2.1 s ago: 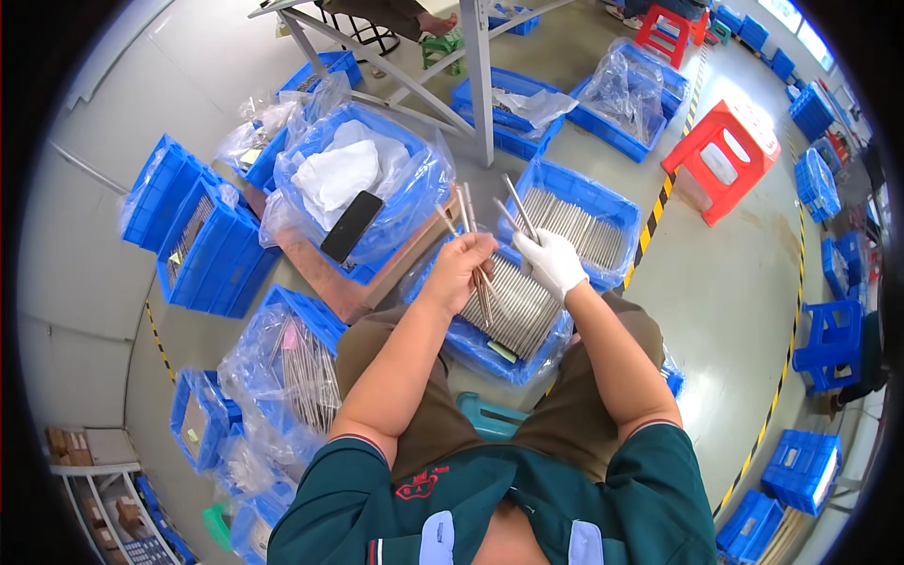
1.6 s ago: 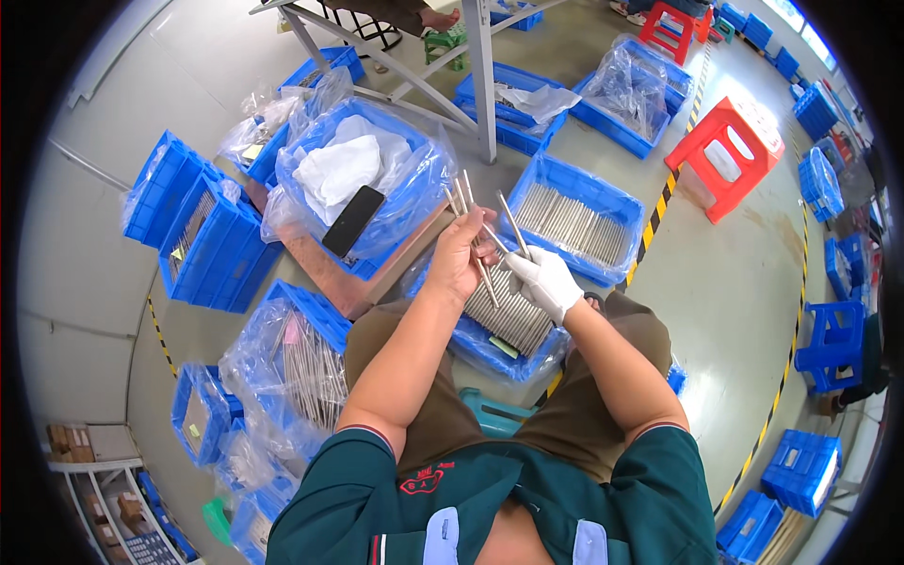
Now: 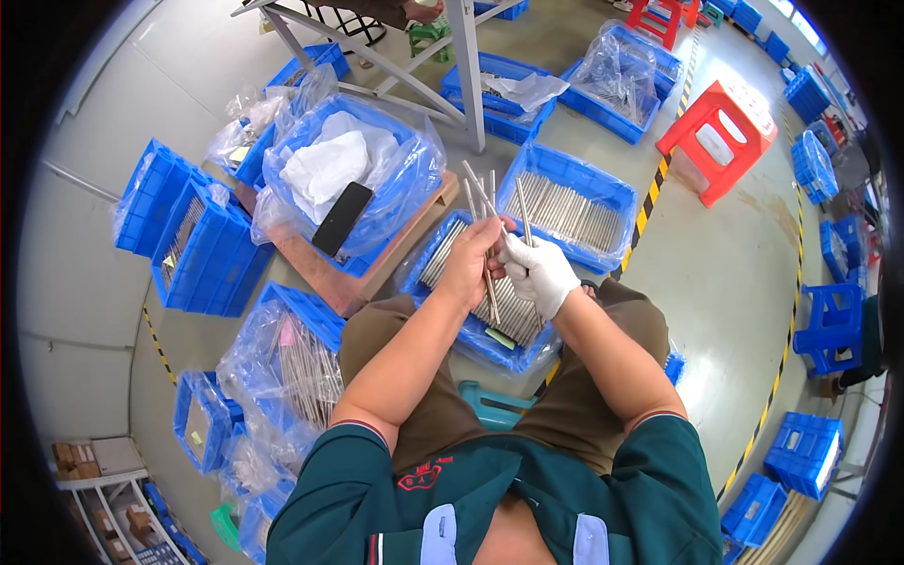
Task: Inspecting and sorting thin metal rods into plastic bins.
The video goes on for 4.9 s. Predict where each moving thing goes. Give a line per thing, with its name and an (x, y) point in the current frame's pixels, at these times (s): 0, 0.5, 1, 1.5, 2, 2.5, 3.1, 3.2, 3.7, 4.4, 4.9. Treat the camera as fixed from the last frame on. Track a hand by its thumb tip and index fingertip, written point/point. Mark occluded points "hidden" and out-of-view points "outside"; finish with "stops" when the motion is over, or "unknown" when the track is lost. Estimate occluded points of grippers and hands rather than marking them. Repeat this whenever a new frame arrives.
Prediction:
bunch of thin metal rods: (493, 240) (503, 248) (520, 268) (512, 265) (516, 265) (500, 231) (506, 233) (513, 243) (523, 259) (508, 277) (455, 236)
left hand: (498, 223)/(514, 230) (516, 247)/(518, 264) (527, 242)/(535, 262) (517, 240)/(519, 263) (518, 250)/(524, 268) (501, 224)/(506, 245) (513, 227)/(518, 248) (519, 232)/(527, 255) (528, 241)/(534, 260) (519, 254)/(524, 273) (443, 195)/(461, 203)
right hand: (513, 232)/(513, 250) (526, 200)/(523, 219) (534, 196)/(535, 211) (524, 189)/(524, 205) (558, 167)/(554, 184) (522, 199)/(510, 203) (561, 167)/(542, 172) (578, 158)/(563, 168) (587, 161)/(578, 178) (511, 201)/(518, 216) (517, 240)/(502, 235)

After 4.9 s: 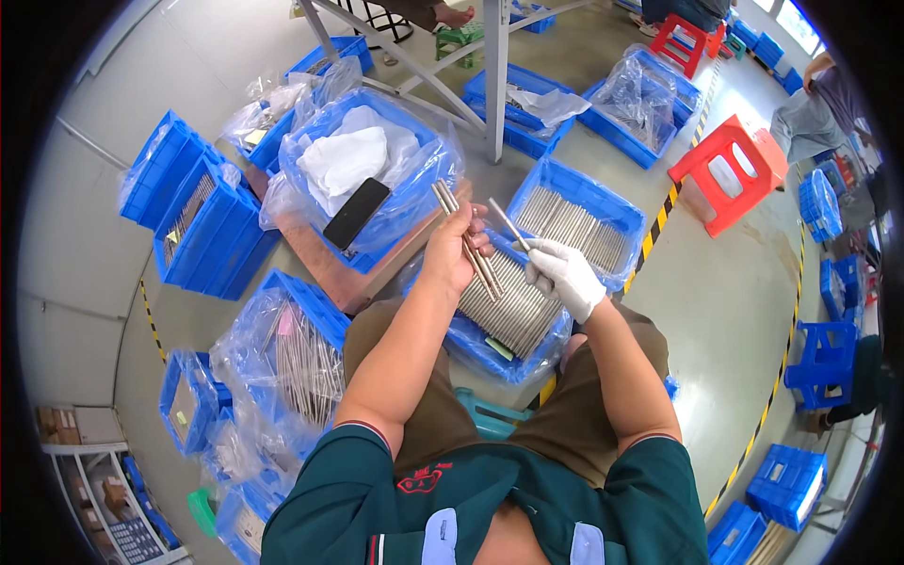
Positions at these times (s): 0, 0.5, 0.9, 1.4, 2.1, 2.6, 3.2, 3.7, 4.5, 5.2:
bunch of thin metal rods: (472, 243) (481, 247) (500, 254) (498, 253) (526, 286) (550, 305) (517, 295) (604, 240) (589, 256) (595, 249)
left hand: (464, 201)/(480, 212) (473, 206)/(494, 221) (516, 236)/(529, 245) (506, 227)/(521, 240) (542, 267)/(540, 290) (561, 309)/(553, 327) (527, 270)/(529, 292) (521, 256)/(523, 276) (508, 249)/(516, 272) (514, 248)/(519, 272)
right hand: (533, 254)/(518, 248) (530, 260)/(521, 247) (525, 247)/(516, 230) (519, 248)/(512, 265) (550, 207)/(547, 228) (619, 186)/(605, 200) (523, 240)/(513, 264) (616, 201)/(609, 212) (585, 242)/(588, 246) (587, 246)/(594, 253)

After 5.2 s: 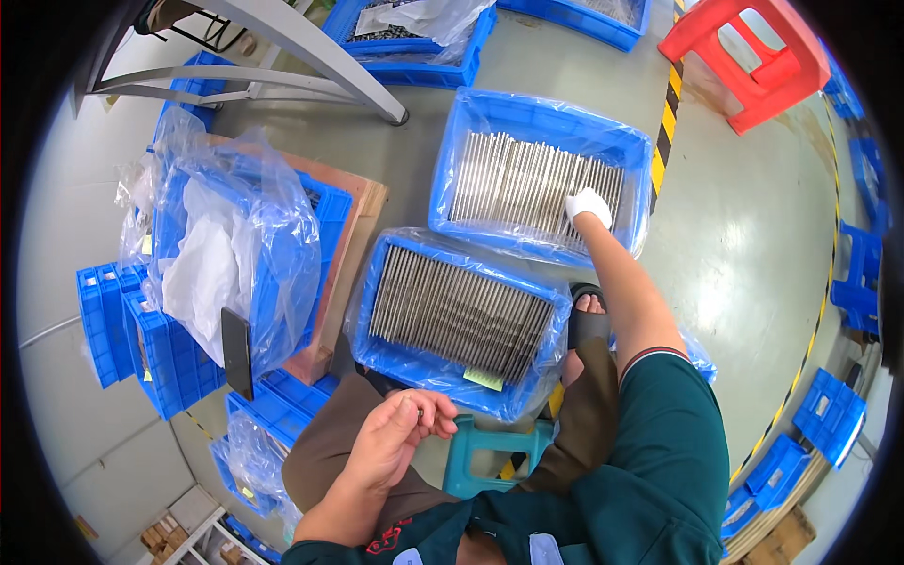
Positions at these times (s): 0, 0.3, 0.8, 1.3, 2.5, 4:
small metal ring gauge: (420, 411) (422, 411) hidden hidden (293, 473) (292, 475)
left hand: (408, 400)/(431, 424) (408, 397)/(432, 425) (404, 419)/(427, 428) (333, 431)/(369, 445) (268, 458)/(309, 474) (267, 459)/(307, 476)
right hand: (570, 196)/(582, 199) (539, 203)/(553, 202) (546, 196)/(559, 197) (499, 243)/(518, 258) (514, 354)/(525, 355) (514, 336)/(515, 339)

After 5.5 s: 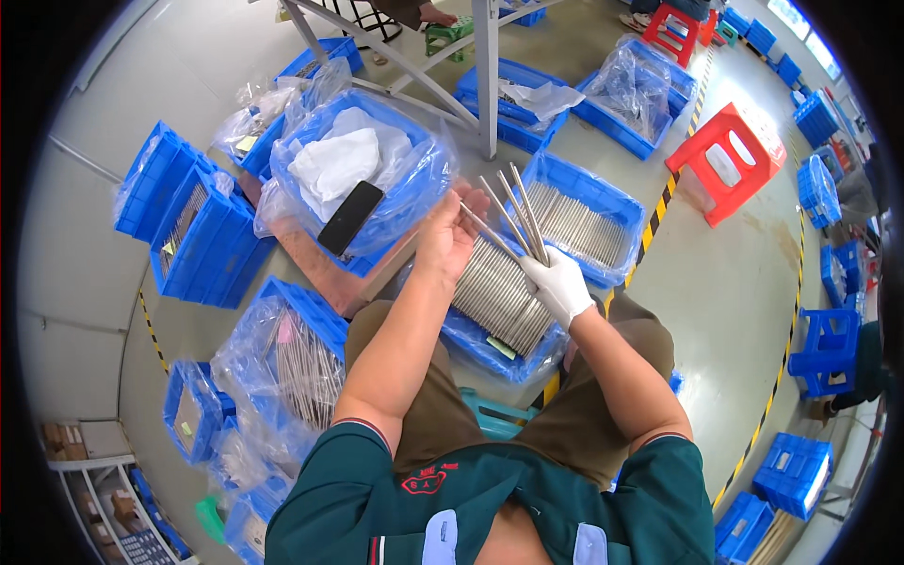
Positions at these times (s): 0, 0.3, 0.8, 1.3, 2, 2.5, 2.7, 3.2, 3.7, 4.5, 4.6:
bunch of thin metal rods: (525, 233) (528, 224) (523, 226) (535, 228) (532, 216) (536, 213) (550, 208) (606, 197) (614, 197) (530, 231) (521, 236)
left hand: (451, 193)/(466, 192) (488, 211)/(503, 213) (485, 216)/(500, 225) (487, 210)/(508, 220) (482, 206)/(498, 204) (503, 220)/(521, 226) (495, 212)/(511, 221) (546, 264)/(554, 287) (526, 254)/(538, 277) (443, 191)/(465, 198) (435, 189)/(462, 195)
right hand: (524, 260)/(525, 268) (525, 251)/(525, 259) (519, 252)/(519, 255) (526, 252)/(522, 260) (521, 250)/(522, 255) (530, 235)/(526, 248) (540, 222)/(538, 233) (584, 194)/(579, 209) (594, 193)/(589, 210) (534, 243)/(528, 259) (528, 254)/(526, 268)

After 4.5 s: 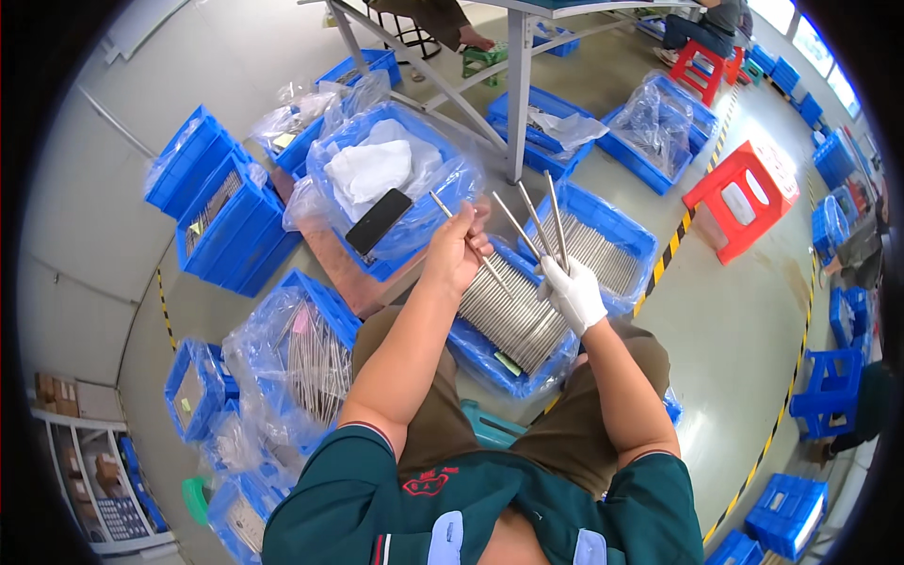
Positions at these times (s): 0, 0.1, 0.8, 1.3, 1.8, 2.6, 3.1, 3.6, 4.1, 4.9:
bunch of thin metal rods: (544, 247) (535, 251) (547, 251) (552, 246) (579, 269) (536, 270) (499, 256) (514, 269) (527, 268) (532, 308)
left hand: (468, 203)/(487, 212) (461, 200)/(485, 208) (517, 224)/(532, 231) (536, 238)/(548, 249) (564, 298)/(561, 319) (536, 272)/(544, 295) (472, 208)/(490, 218) (509, 228)/(526, 237) (532, 245)/(548, 256) (543, 283)/(549, 304)
right hand: (546, 258)/(540, 273) (540, 268)/(537, 282) (543, 264)/(538, 271) (553, 246)/(550, 259) (597, 214)/(594, 225) (537, 251)/(539, 267) (544, 272)/(543, 290) (540, 266)/(538, 271) (543, 255)/(539, 267) (616, 214)/(611, 231)

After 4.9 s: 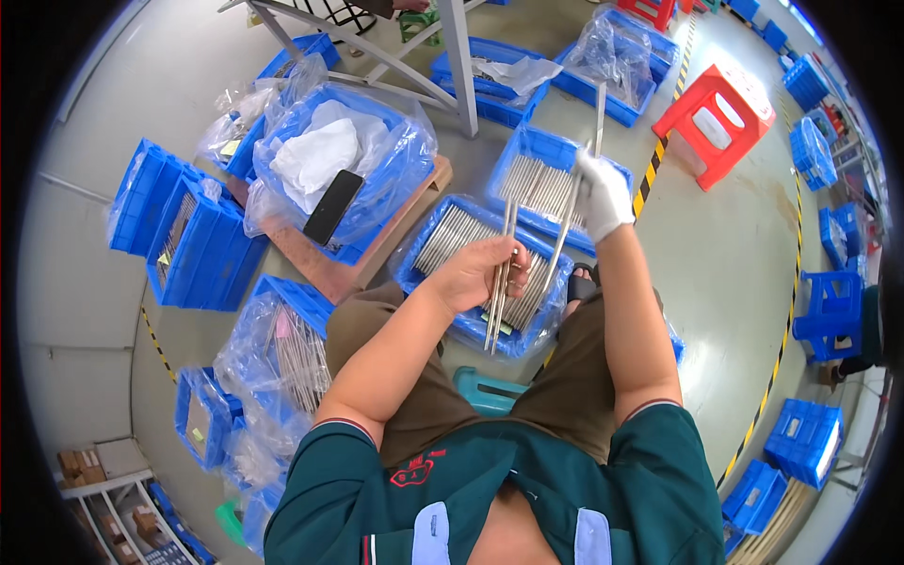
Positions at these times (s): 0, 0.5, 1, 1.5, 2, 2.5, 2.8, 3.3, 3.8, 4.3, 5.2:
bunch of thin metal rods: (504, 268) (487, 260) (446, 224) (473, 233) (492, 245) (507, 271) (502, 278) (506, 277) (600, 197) (591, 203) (580, 212)
left hand: (510, 240)/(521, 262) (489, 221)/(504, 240) (413, 176)/(437, 182) (457, 188)/(479, 196) (487, 204)/(509, 212) (532, 257)/(533, 274) (508, 245)/(519, 264) (512, 239)/(524, 264) (500, 228)/(510, 245) (485, 224)/(496, 237) (486, 213)/(497, 230)
right hand: (579, 153)/(577, 172) (497, 203)/(507, 223) (509, 242)/(495, 230) (497, 236)/(492, 235) (505, 207)/(499, 230) (536, 167)/(536, 188) (565, 165)/(565, 187) (510, 218)/(516, 250) (613, 162)/(607, 169) (601, 175)/(598, 180) (574, 201)/(584, 208)

